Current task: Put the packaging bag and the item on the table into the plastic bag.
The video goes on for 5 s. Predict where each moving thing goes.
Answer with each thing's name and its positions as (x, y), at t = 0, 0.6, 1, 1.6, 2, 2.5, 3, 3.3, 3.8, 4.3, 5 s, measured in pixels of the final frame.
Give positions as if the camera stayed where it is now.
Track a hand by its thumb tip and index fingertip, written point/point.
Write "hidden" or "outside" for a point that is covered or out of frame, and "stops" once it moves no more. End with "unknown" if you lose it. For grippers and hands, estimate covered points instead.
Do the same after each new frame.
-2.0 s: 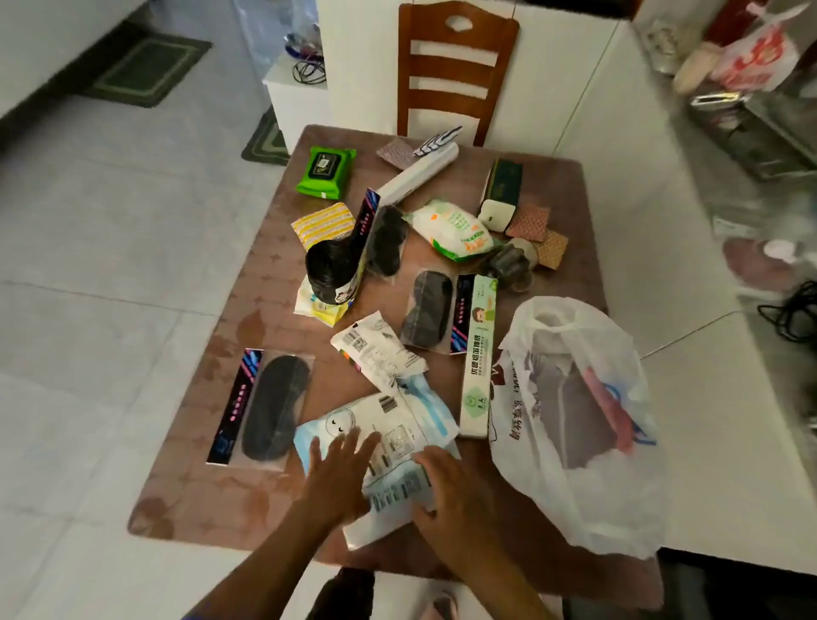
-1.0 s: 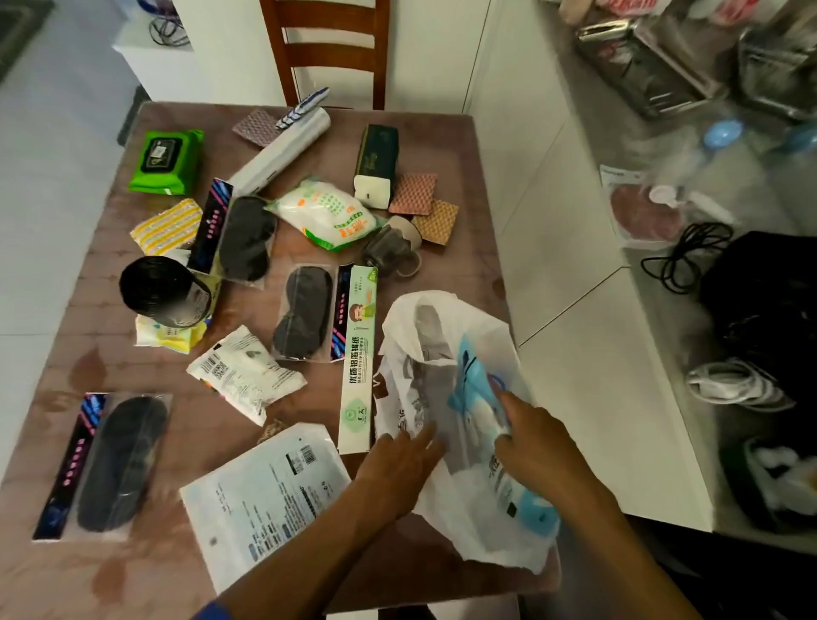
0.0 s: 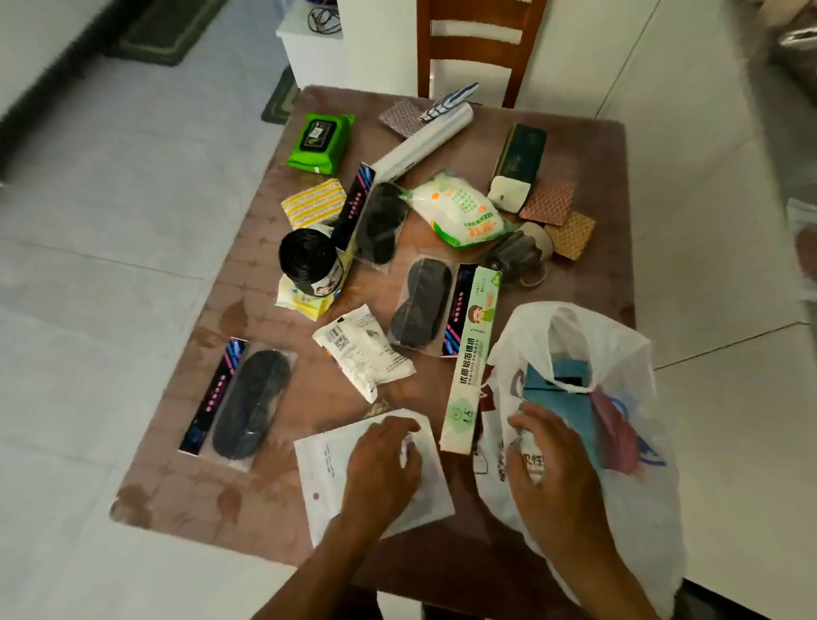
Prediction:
white plastic shopping bag: (581, 441) (581, 441) (581, 441) (557, 445) (574, 409) stops
white packet with dark green item: (370, 479) (360, 487) (613, 403) (532, 421) (543, 409) stops
green and white glove packet: (456, 210) (456, 210) (456, 210) (456, 210) (456, 210) (456, 210) (422, 201) (394, 251) (583, 364) (582, 525) (558, 440)
left hand: (421, 445)/(416, 420) (338, 430)/(336, 404) (470, 419)/(484, 411) (485, 503)/(503, 481) (420, 413)/(427, 399) (373, 345)/(369, 307) (370, 351)/(361, 309) (377, 307)/(327, 246) (520, 351)/(511, 340) (537, 435)/(528, 432) (441, 411)/(443, 392)
right hand: (503, 448)/(509, 418) (383, 531)/(379, 456) (611, 420)/(645, 407) (544, 421)/(574, 401) (472, 383)/(477, 381) (435, 256)/(436, 229) (427, 217)/(427, 215) (430, 206)/(426, 220) (605, 233)/(589, 212) (589, 524)/(593, 476) (562, 409)/(557, 398)

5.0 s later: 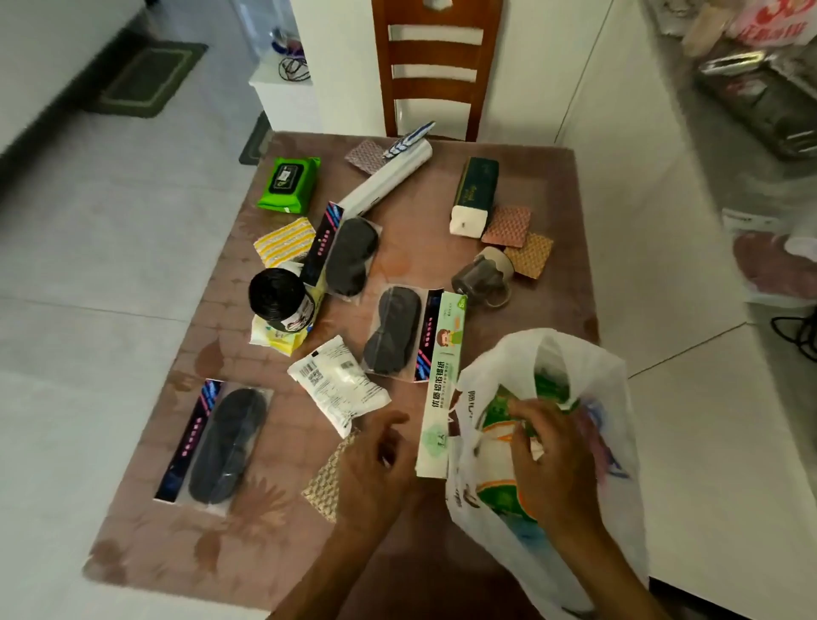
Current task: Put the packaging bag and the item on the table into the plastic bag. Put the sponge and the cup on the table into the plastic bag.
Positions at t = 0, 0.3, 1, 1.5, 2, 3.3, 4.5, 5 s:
white plastic shopping bag: (555, 460) (555, 460) (555, 460) (540, 471) (526, 457) (545, 461) (511, 360) (511, 360)
green and white glove packet: (517, 454) (507, 424) stops
small white printed packet: (338, 384) (323, 380) (481, 421) (536, 470) (511, 437) stops
beige woven sponge: (329, 483) (329, 483) (329, 483) (329, 483) (345, 474) (515, 521) stops
pink and orange sponge pair: (516, 238) (516, 238) (516, 238) (516, 238) (516, 238) (516, 238) (517, 219) (523, 340)
left hand: (405, 435)/(406, 417) (328, 392)/(312, 397) (472, 499)/(487, 491) (466, 517)/(476, 495) (355, 476)/(328, 448) (445, 465)/(464, 459) (464, 280)/(467, 251) (509, 326)/(518, 309)
right hand: (521, 423)/(516, 413) (390, 455)/(382, 445) (464, 440)/(484, 415) (532, 425)/(542, 408) (495, 470)/(489, 463) (524, 426)/(522, 414) (514, 214)/(543, 212) (522, 343)/(552, 316)

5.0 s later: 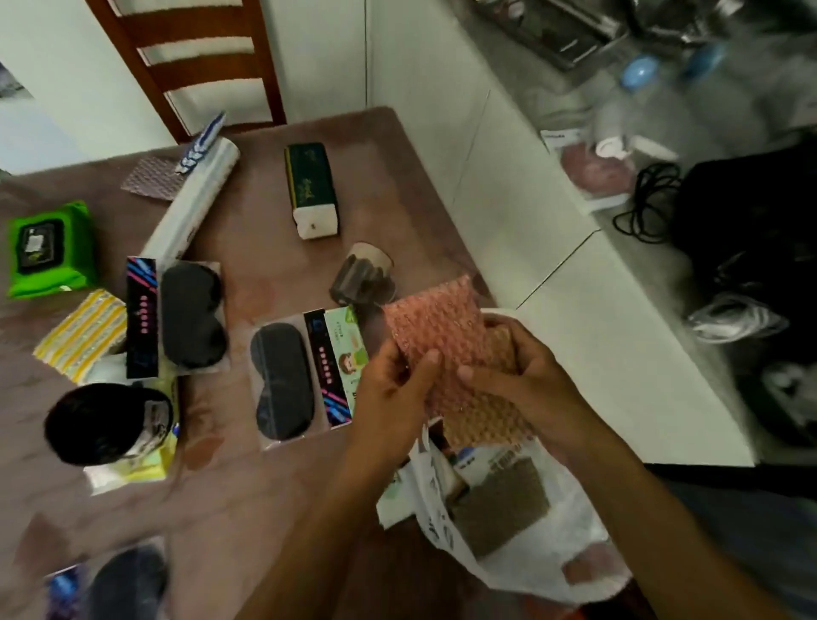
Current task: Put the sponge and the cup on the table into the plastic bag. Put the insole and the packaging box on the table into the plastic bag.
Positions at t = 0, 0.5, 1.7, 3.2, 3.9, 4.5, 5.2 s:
white plastic shopping bag: (517, 511) (508, 462) (510, 455) stops
pink and orange sponge pair: (453, 358) (504, 522) (521, 522) stops
packaged black eye mask: (112, 585) (112, 585) outside (359, 455) (526, 420) (481, 449) hidden
packaged black eye mask: (296, 377) (296, 377) (296, 377) (550, 430) (511, 446) hidden hidden
left hand: (432, 350)/(435, 325) (449, 588)/(460, 559) outside (393, 498)/(375, 473) (545, 447)/(503, 405) (444, 452)/(430, 407) (55, 485)/(31, 448)
right hand: (456, 366)/(471, 317) (512, 532)/(492, 489) (269, 510)/(263, 472) (562, 439)/(554, 407) (549, 422)/(534, 403) (492, 369)/(492, 364) (191, 393)/(183, 339)

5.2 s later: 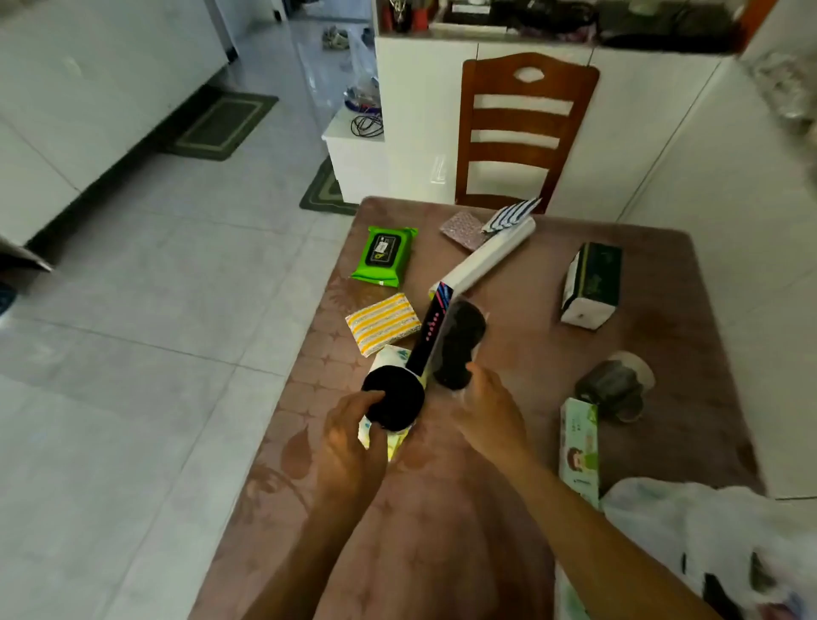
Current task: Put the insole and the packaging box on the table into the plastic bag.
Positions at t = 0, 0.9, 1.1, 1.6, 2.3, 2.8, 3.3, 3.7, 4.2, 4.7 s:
white plastic shopping bag: (702, 556) (702, 556) (702, 556) (702, 556) outside outside outside outside stops
packaged black eye mask: (451, 340) (539, 442) outside outside outside outside stops
black garbage bag roll: (392, 398) (426, 454) (527, 498) (676, 568) outside (780, 551) (764, 561) stops
yellow baby wipes pack: (386, 428) (386, 428) (386, 428) (386, 428) (386, 428) (386, 428) (386, 428) (386, 428) (393, 399) outside
left hand: (376, 424)/(380, 393) (461, 485)/(431, 426) (579, 547)/(528, 468) outside/(727, 568) outside outside outside (523, 512)/(525, 484) (416, 397)/(383, 385) outside/(666, 589)
right hand: (458, 407)/(467, 363) (624, 530)/(629, 506) outside outside outside/(791, 558) outside outside (603, 476)/(585, 447) (467, 528)/(459, 518) outside/(710, 587)

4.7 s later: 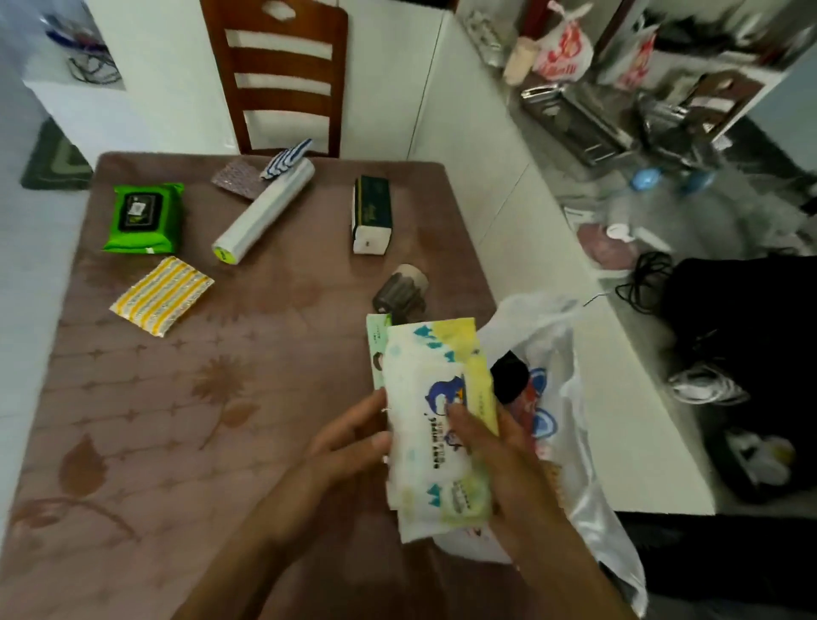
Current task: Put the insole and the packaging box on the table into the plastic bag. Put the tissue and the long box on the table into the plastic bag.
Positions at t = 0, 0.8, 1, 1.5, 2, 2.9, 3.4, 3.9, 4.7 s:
white plastic shopping bag: (543, 428) (510, 442) (516, 441) (506, 379) (533, 438) (561, 443) (522, 435) (522, 435) (502, 438)
yellow baby wipes pack: (442, 428) (467, 409) stops
gray translucent cup: (401, 291) (401, 291) (401, 291) (396, 290) (555, 332) (534, 400) (527, 424) stops
long green and white box: (379, 352) (379, 352) (379, 352) (379, 352) (379, 352) (379, 352) (388, 404) (412, 442) (656, 502)
left hand: (414, 444)/(424, 403) (477, 429)/(465, 370) (485, 415)/(489, 368) (452, 417)/(466, 372) (466, 351)/(477, 290) (488, 348)/(504, 323) unknown
right hand: (451, 420)/(456, 392) (581, 389)/(578, 402) (525, 277)/(515, 276) (391, 278)/(412, 265) (606, 337)/(602, 323) (605, 357)/(585, 354) (364, 400)/(384, 363) (431, 464)/(427, 411) (742, 527)/(657, 479)

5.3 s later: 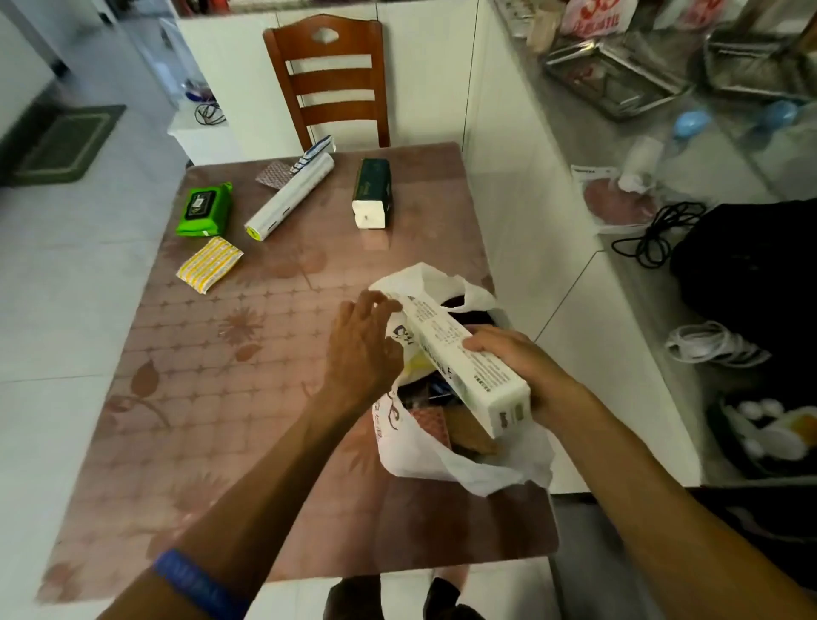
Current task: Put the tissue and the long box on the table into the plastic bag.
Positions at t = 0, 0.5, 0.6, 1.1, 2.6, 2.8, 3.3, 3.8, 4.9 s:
white plastic shopping bag: (460, 390) (445, 385) (441, 377) (455, 385) stops
long green and white box: (462, 364) (440, 357) (436, 358) (456, 366) (456, 366) (456, 366) (456, 366) (456, 366) (448, 369)
white plastic wrap roll: (290, 197) (290, 197) (290, 197) (290, 197) (290, 197) (290, 219) (274, 307) (431, 296) hidden
yellow striped sponge: (209, 265) (209, 265) (209, 265) (209, 265) (209, 257) (207, 259) (220, 311) (305, 364) (363, 400)
left hand: (391, 343)/(398, 302) (461, 493)/(465, 469) (478, 475)/(476, 468) (404, 370)/(406, 354) (236, 268)/(219, 253) (232, 270)/(217, 256) (214, 324)/(214, 315) (313, 298)/(331, 317) (346, 335)/(362, 367)
right hand: (467, 356)/(454, 348) (439, 359)/(445, 338) (436, 380)/(447, 357) (431, 293)/(435, 297) (243, 204)/(274, 220) (257, 230)/(276, 244) (240, 330)/(280, 332) (391, 357)/(432, 309) (451, 418)/(459, 380)

